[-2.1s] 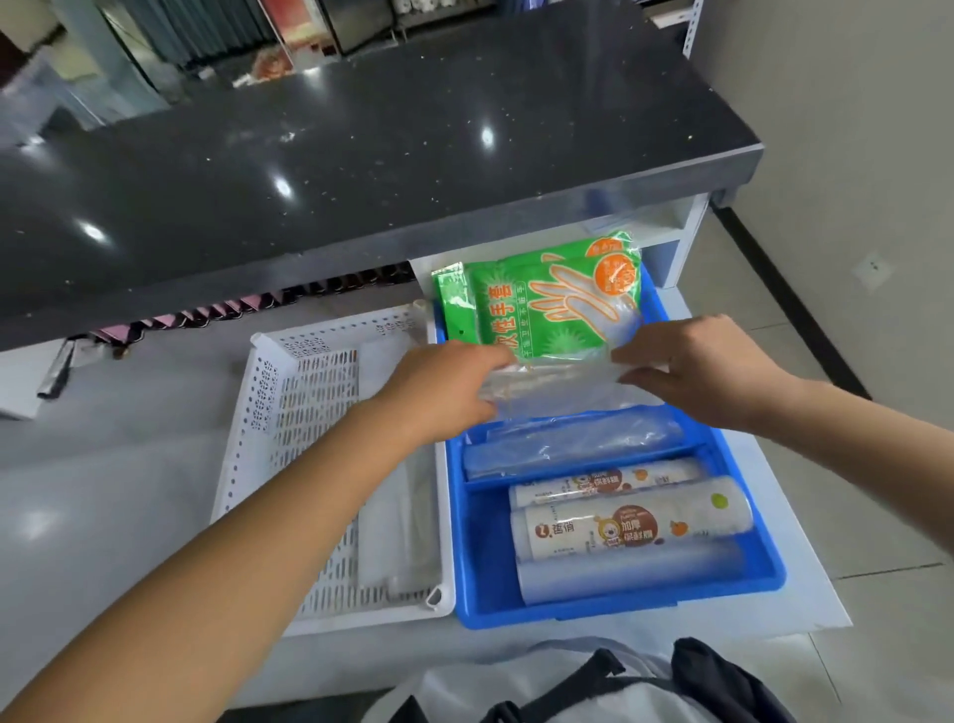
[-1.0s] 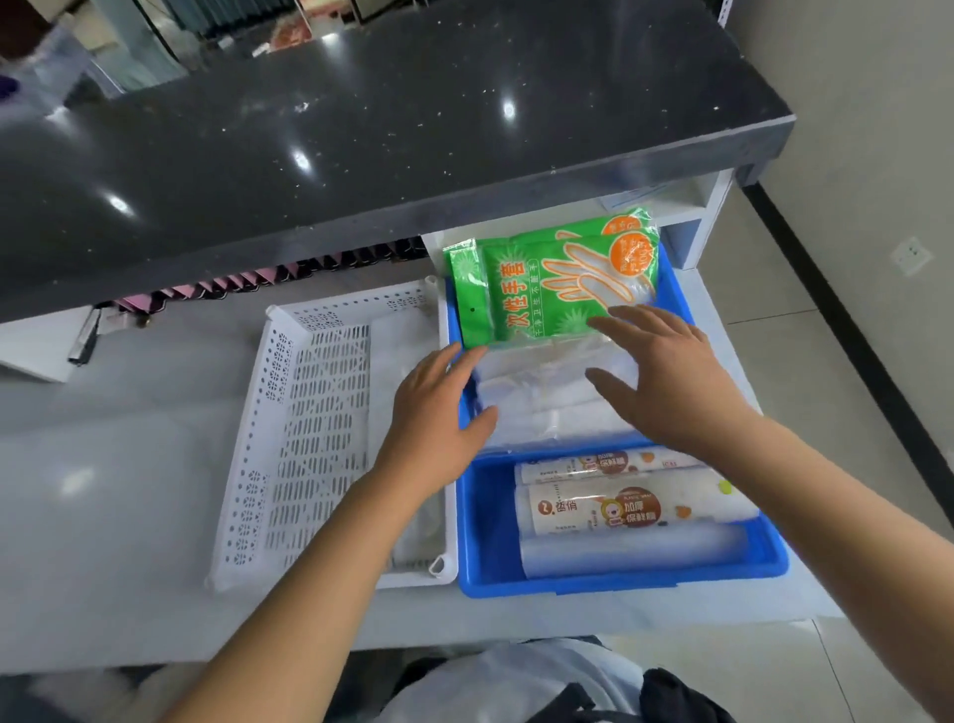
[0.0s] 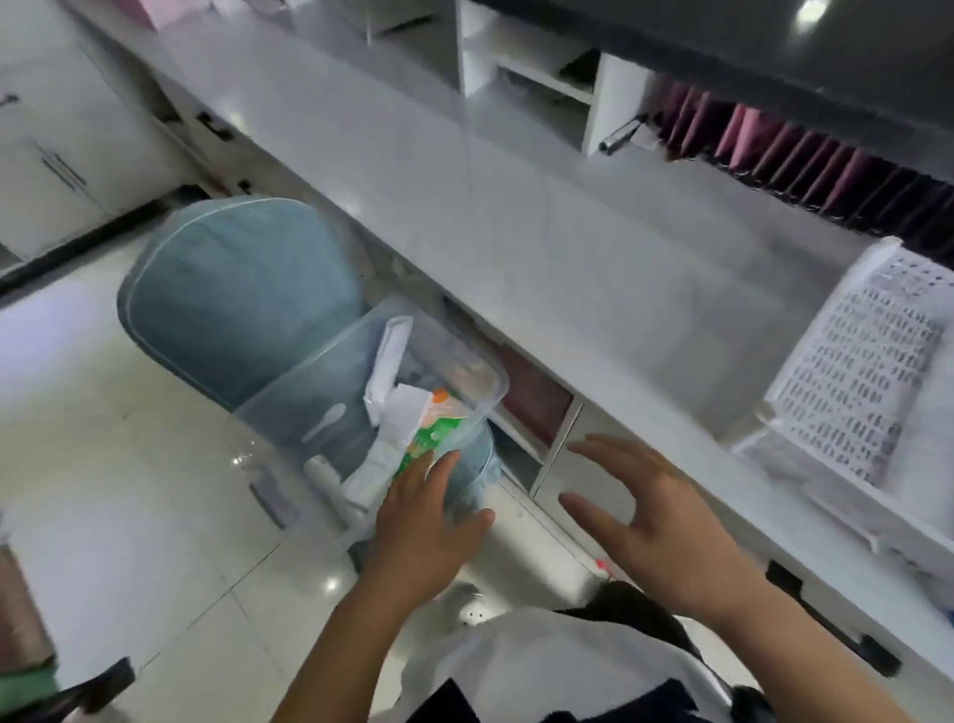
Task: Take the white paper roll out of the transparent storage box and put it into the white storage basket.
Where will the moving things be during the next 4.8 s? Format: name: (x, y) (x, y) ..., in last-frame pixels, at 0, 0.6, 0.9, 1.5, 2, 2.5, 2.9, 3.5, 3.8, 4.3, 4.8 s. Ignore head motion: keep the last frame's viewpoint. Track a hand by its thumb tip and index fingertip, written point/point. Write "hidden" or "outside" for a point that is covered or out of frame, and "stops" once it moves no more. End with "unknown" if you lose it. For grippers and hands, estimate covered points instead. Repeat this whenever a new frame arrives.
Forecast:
wide white rubber-banded bag bundle: (388, 444) (388, 444) (388, 444) (402, 426) (392, 429) (390, 406) (414, 409) (416, 400) (403, 380) (437, 382) (618, 294)
glossy white rubber-banded bag bundle: (388, 362) (388, 362) (388, 362) (388, 362) (388, 362) (388, 362) (388, 362) (378, 349) (320, 382) (275, 379) (426, 330)
left hand: (486, 505)/(452, 444) (345, 496)/(308, 479) (351, 476)/(334, 471) (384, 466)/(368, 455) (370, 455)/(372, 451) (358, 434)/(368, 425) (373, 382)/(369, 375) (367, 354)/(367, 361) (306, 370)/(308, 372) (255, 370)/(257, 372) (393, 284)/(393, 267)
right hand: (558, 496)/(558, 443) (381, 399)/(375, 376) (379, 408)/(382, 404) (419, 450)/(430, 446) (414, 438)/(421, 436) (399, 395)/(397, 393) (418, 409)/(420, 399) (421, 404)/(419, 391) (406, 384)/(404, 362) (445, 377)/(454, 354) (627, 279)/(632, 253)

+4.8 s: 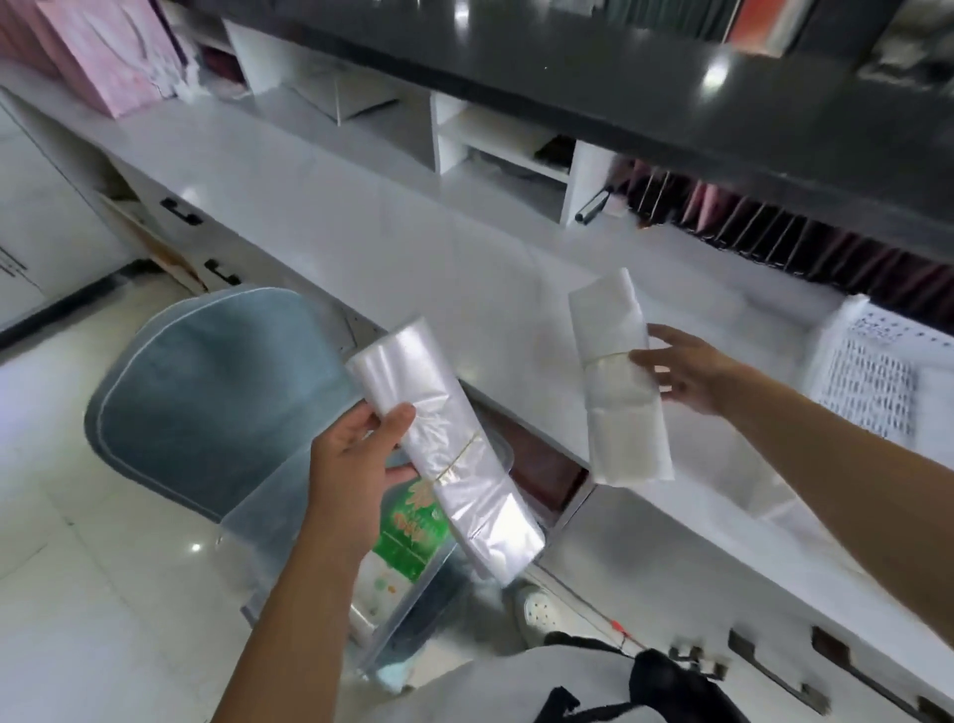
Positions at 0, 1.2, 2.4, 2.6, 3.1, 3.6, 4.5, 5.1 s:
wide white rubber-banded bag bundle: (620, 377) (623, 369) (623, 369) (623, 369) (623, 369) (623, 380) (877, 383) (852, 430)
glossy white rubber-banded bag bundle: (449, 455) (698, 345) (843, 431) (846, 427) (858, 386) (858, 386) hidden hidden
left hand: (410, 412)/(409, 396) (684, 315)/(676, 286) (816, 416)/(828, 382) (806, 414)/(832, 387) (560, 368)/(575, 345) (539, 427)/(530, 381) (680, 410)/(691, 389) (805, 435)/(815, 406)
right hand: (628, 363)/(626, 335) (736, 398)/(732, 377) (827, 465)/(879, 426) (818, 466)/(873, 451) (677, 356)/(674, 338) (601, 368)/(620, 347) (890, 362)/(883, 350) (855, 438)/(890, 413)

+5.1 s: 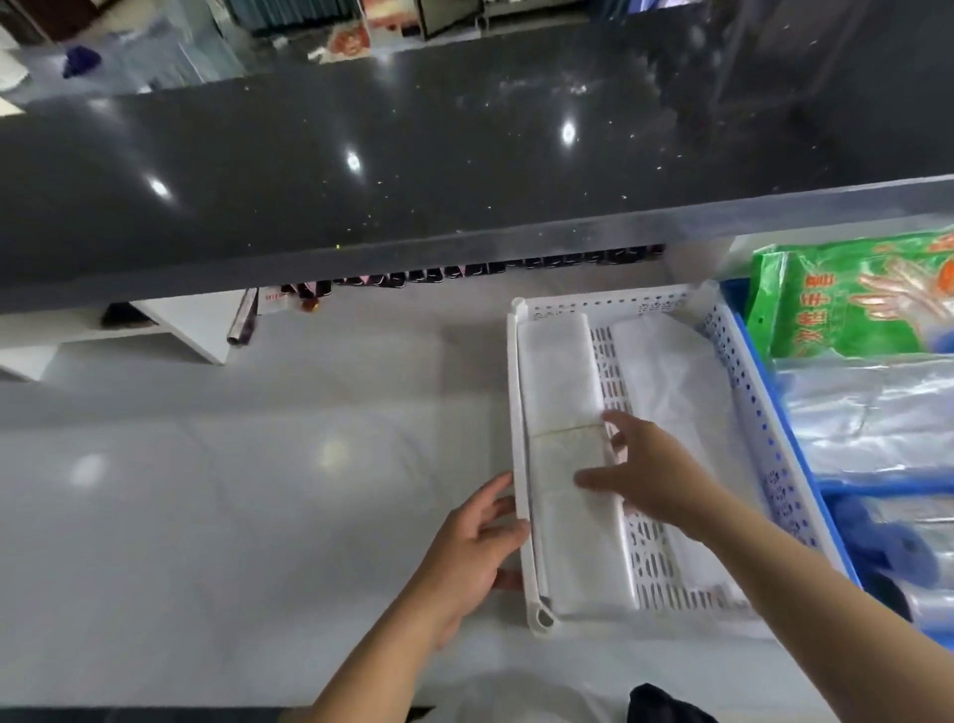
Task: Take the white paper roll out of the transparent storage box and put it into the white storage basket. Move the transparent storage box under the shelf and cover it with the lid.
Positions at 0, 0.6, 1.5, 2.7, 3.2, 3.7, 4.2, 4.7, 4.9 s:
wide white rubber-banded bag bundle: (574, 455) (589, 426) (589, 426) (589, 426) (589, 426) hidden hidden hidden hidden
left hand: (524, 522)/(522, 470) (382, 581)/(350, 527) outside outside outside outside outside outside outside
right hand: (572, 480)/(595, 409) (441, 527)/(437, 446) outside outside outside outside unknown

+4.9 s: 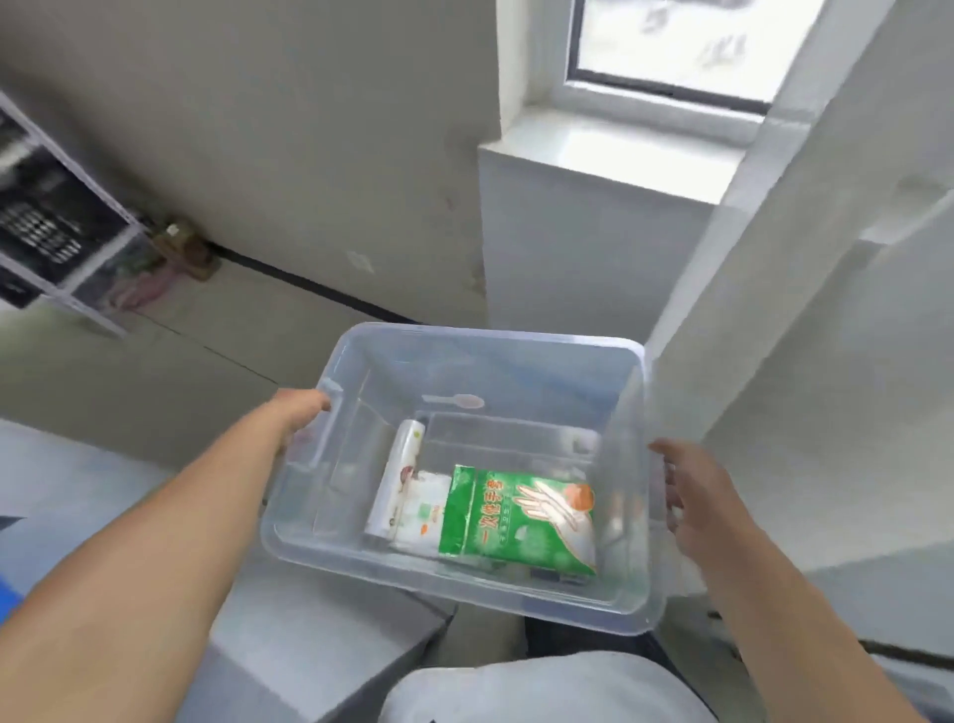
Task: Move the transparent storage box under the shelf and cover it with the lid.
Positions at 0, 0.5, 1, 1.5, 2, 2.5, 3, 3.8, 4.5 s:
transparent storage box: (470, 474) (285, 323) (163, 253) (46, 229) outside outside outside outside outside
left hand: (333, 408)/(317, 408) (138, 378)/(133, 403) (33, 317)/(51, 335) outside outside outside outside outside outside
right hand: (651, 448)/(649, 453) (355, 211)/(368, 224) (176, 148)/(186, 152) (40, 134)/(48, 146) outside outside outside outside outside

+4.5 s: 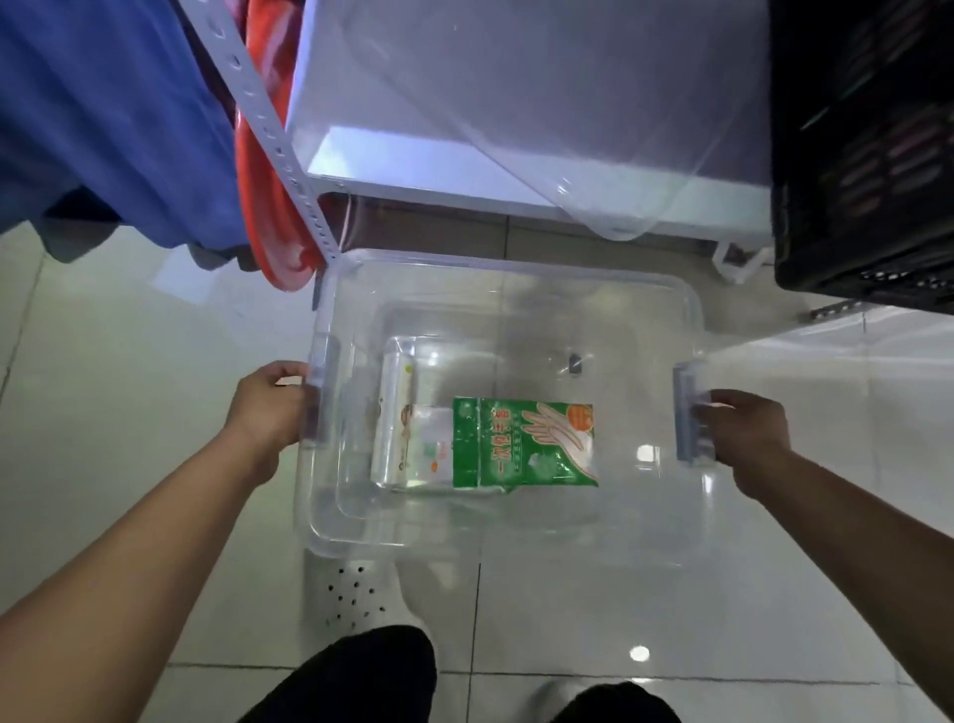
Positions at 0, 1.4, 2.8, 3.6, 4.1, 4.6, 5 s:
transparent storage box: (504, 410) (540, 457) stops
transparent box lid: (574, 97) (611, 143) (591, 412) (555, 429) (522, 421) (535, 421) (531, 427)
left hand: (318, 396)/(321, 382) (418, 458)/(431, 388) (350, 366)/(327, 347) (343, 408)/(329, 363) (318, 430)/(309, 385) (336, 404)/(295, 366) (332, 405)/(303, 391)
right hand: (689, 411)/(696, 400) (631, 280)/(616, 240) (806, 259)/(807, 267) (695, 386)/(711, 350) (638, 403)/(659, 341) (460, 436)/(460, 375) (458, 434)/(458, 376)

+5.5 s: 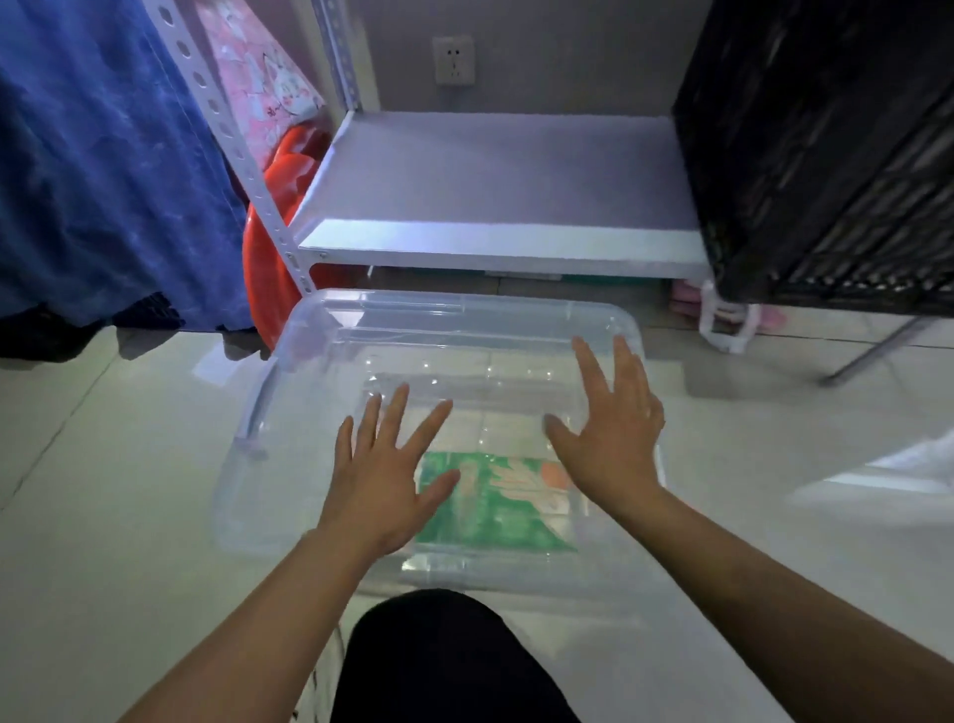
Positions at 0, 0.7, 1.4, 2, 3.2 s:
transparent storage box: (447, 455) (447, 455) (463, 462) (484, 369) (497, 150)
transparent box lid: (444, 432) (451, 433) (458, 430) (482, 322) outside
left hand: (448, 465)/(438, 397) (504, 478)/(499, 423) (286, 529)/(235, 500) (223, 478)/(189, 441) (290, 73)/(257, 32)
right hand: (537, 411)/(571, 340) (623, 438)/(650, 425) (628, 561)/(631, 520) (718, 532)/(716, 477) (705, 110)/(724, 59)

